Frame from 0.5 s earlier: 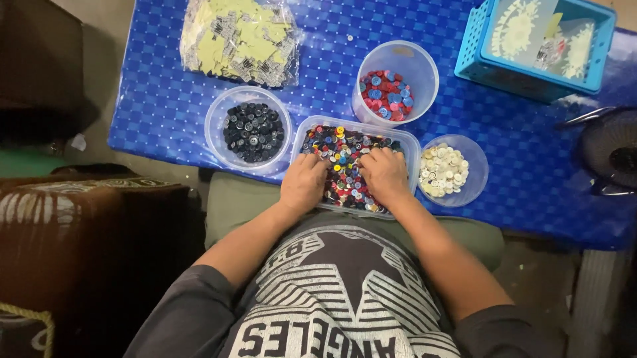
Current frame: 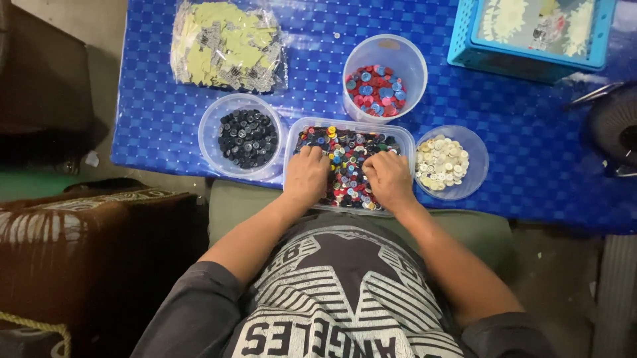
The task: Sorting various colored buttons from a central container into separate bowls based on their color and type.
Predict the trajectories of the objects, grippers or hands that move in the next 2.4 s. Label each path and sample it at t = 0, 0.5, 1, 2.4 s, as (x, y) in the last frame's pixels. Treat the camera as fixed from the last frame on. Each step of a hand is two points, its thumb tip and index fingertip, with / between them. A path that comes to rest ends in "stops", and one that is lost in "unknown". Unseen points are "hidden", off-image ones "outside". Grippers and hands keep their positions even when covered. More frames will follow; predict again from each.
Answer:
left hand: (326, 166)/(323, 168) (332, 165)/(328, 167) (329, 167)/(331, 170) (314, 167)/(314, 155)
right hand: (363, 167)/(368, 168) (379, 168)/(375, 163) (378, 173)/(376, 163) (401, 117)/(399, 109)

